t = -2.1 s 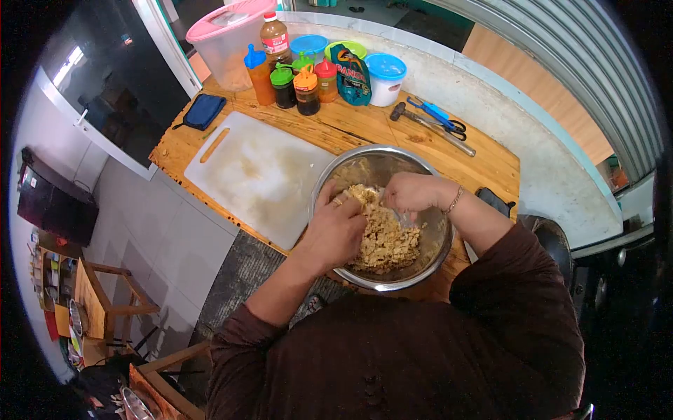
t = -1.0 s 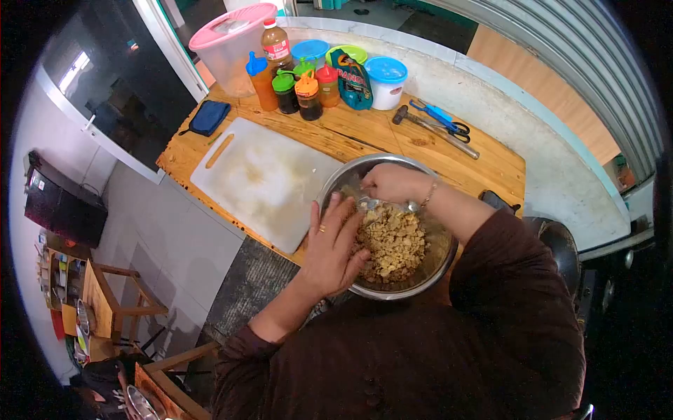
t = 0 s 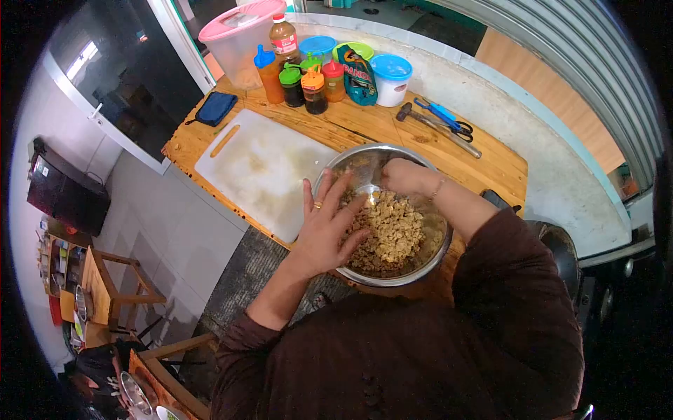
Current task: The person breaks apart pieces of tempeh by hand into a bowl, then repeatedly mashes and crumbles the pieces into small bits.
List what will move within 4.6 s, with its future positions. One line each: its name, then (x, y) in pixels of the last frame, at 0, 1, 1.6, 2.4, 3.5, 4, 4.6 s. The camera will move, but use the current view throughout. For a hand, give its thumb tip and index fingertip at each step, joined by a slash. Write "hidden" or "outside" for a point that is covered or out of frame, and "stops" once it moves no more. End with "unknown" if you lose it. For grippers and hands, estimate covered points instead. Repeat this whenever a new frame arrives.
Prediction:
stainless steel mixing bowl: (383, 214) (382, 219) (375, 225) (373, 223) (368, 203) (379, 209) (371, 205)
crumbled tempeh: (386, 231) (381, 235) (381, 235) (364, 233) (368, 225) (379, 229) (375, 219)
left hand: (366, 231)/(360, 200) (354, 219)/(344, 181) (356, 237)/(335, 208) (348, 189)/(363, 180) (341, 202)/(346, 195) (356, 193)/(358, 180) (349, 187)/(359, 157)
right hand: (380, 187)/(385, 184) (366, 228)/(363, 218) (391, 215)/(386, 207) (383, 246)/(386, 226) (372, 214)/(373, 208) (387, 198)/(406, 195) (393, 199)/(409, 213)

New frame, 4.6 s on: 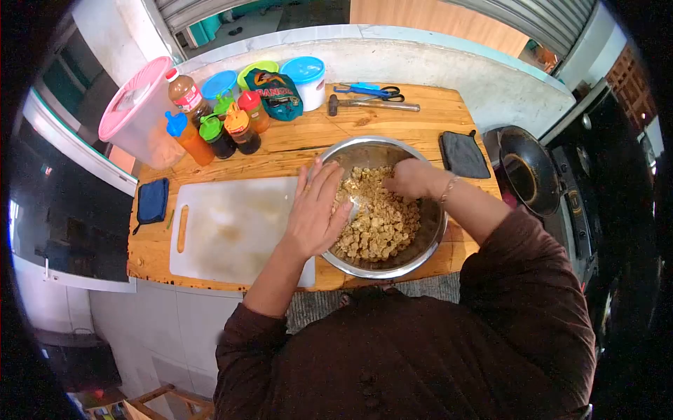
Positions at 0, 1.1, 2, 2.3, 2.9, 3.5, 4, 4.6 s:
crumbled tempeh: (376, 215) (381, 215) (381, 215) (378, 214) (377, 212) (378, 205) (377, 213) (399, 218)
left hand: (347, 204)/(337, 171) (363, 213)/(335, 178) (366, 209)/(333, 178) (367, 212)/(336, 180) (368, 213)/(337, 182) (350, 206)/(335, 179) (355, 208)/(335, 182) (403, 210)/(389, 182)
right hand: (383, 189)/(401, 192) (357, 214)/(365, 211) (382, 194)/(386, 188) (379, 205)/(385, 202) (382, 210)/(387, 209) (346, 236)/(345, 223) (356, 218)/(366, 218) (387, 193)/(381, 201)

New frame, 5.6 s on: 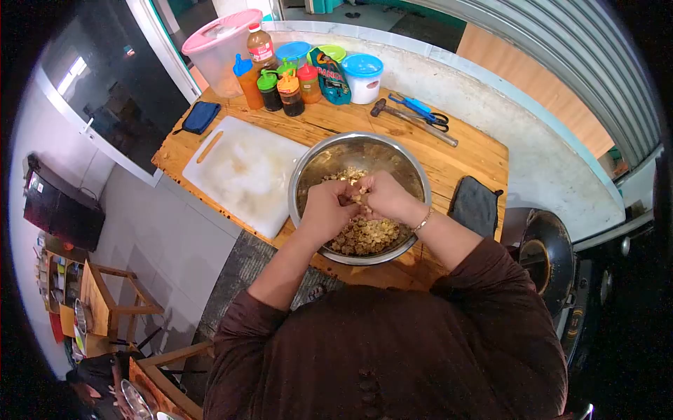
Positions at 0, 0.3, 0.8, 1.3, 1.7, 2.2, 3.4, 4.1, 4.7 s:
left hand: (358, 208)/(354, 195) (344, 208)/(344, 198) (339, 200)/(336, 194) (330, 202)/(338, 195) (327, 200)/(331, 188) (341, 204)/(338, 189) (348, 193)/(348, 179) (357, 204)/(355, 181) (359, 203)/(357, 187)
right hand: (363, 202)/(351, 198) (369, 204)/(361, 202) (376, 198)/(368, 201) (370, 233)/(371, 196) (340, 225)/(338, 221) (348, 200)/(352, 197) (363, 196)/(357, 191) (359, 198)/(352, 195) (365, 193)/(353, 188)

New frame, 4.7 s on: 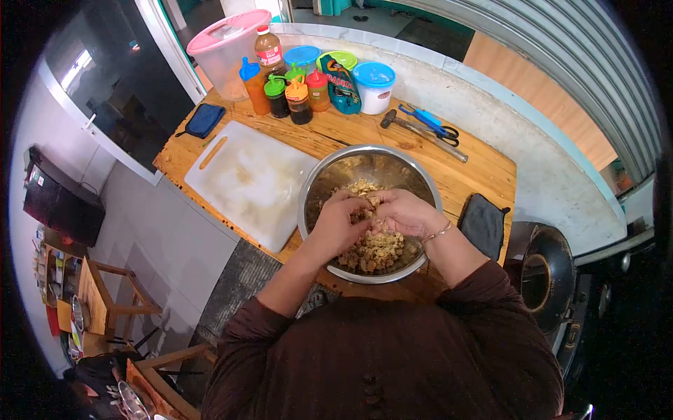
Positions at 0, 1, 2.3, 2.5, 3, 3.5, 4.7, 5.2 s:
stainless steel mixing bowl: (370, 213) (370, 213) (370, 213) (370, 213) (370, 213) (369, 213) (359, 201) (361, 200)
left hand: (369, 222)/(367, 207) (369, 211)/(366, 201) (373, 222)/(369, 200) (364, 220)/(365, 208) (355, 216)/(361, 205) (349, 213)/(355, 207) (330, 205)/(341, 177) (337, 204)/(345, 177)
right hand: (375, 213)/(363, 206) (368, 220)/(359, 218) (375, 211)/(359, 204) (372, 214)/(359, 213) (382, 221)/(364, 213) (379, 229)/(373, 226) (355, 188)/(355, 183) (362, 185)/(363, 178)

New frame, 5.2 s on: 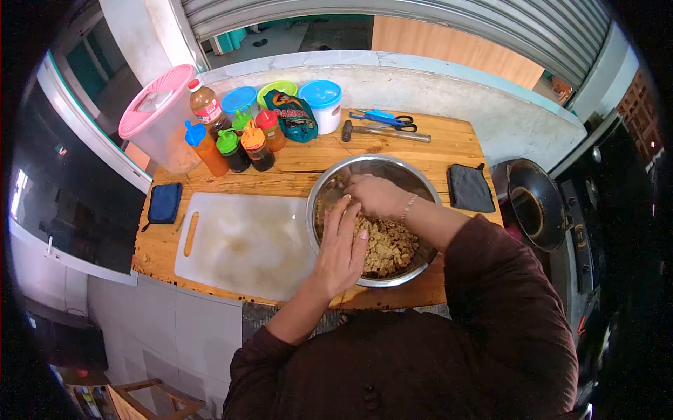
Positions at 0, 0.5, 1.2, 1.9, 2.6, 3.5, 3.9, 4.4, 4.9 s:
stainless steel mixing bowl: (374, 219) (375, 220) (374, 220) (377, 224) (383, 229) (388, 232) stops
crumbled tempeh: (383, 243) (382, 249) (371, 239) (380, 248) (382, 252) (383, 255) (387, 255) stops
left hand: (363, 233)/(355, 205) (360, 232)/(352, 203) (359, 226)/(350, 200) (351, 223)/(347, 202) (355, 221)/(342, 201) (360, 243)/(360, 244) (364, 243)/(363, 236) (389, 256)/(376, 240) (380, 258)/(372, 248)
right hand: (360, 204)/(356, 197) (346, 221)/(343, 215) (345, 261)/(345, 242) (365, 229)/(378, 224) (371, 236)/(370, 232) (404, 246)/(389, 239) (382, 229)/(380, 226) (394, 241)/(377, 236) (383, 249)/(381, 250)

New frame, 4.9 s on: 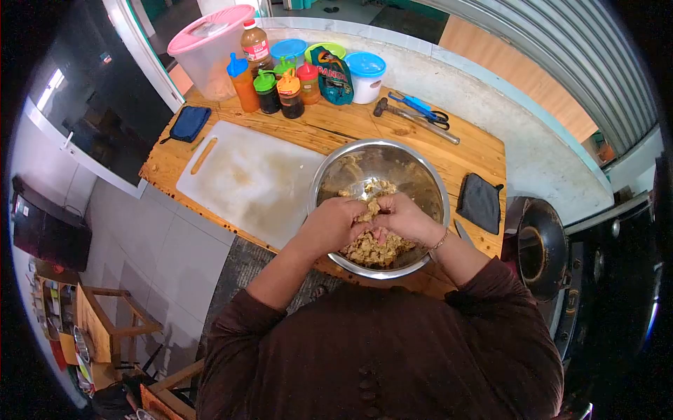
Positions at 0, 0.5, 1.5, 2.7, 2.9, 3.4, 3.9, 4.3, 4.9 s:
left hand: (365, 228)/(361, 216) (367, 227)/(361, 217) (363, 228)/(359, 221) (363, 229)/(361, 218) (361, 228)/(363, 218) (363, 209)/(363, 201) (359, 204)/(361, 194) (359, 206)/(362, 194) (365, 209)/(364, 198)
right hand: (373, 222)/(370, 222) (377, 222)/(371, 222) (375, 227)/(366, 228) (375, 232)/(363, 225) (377, 230)/(367, 226) (381, 238)/(393, 216) (348, 223)/(346, 217) (385, 211)/(374, 195) (376, 215)/(379, 203)

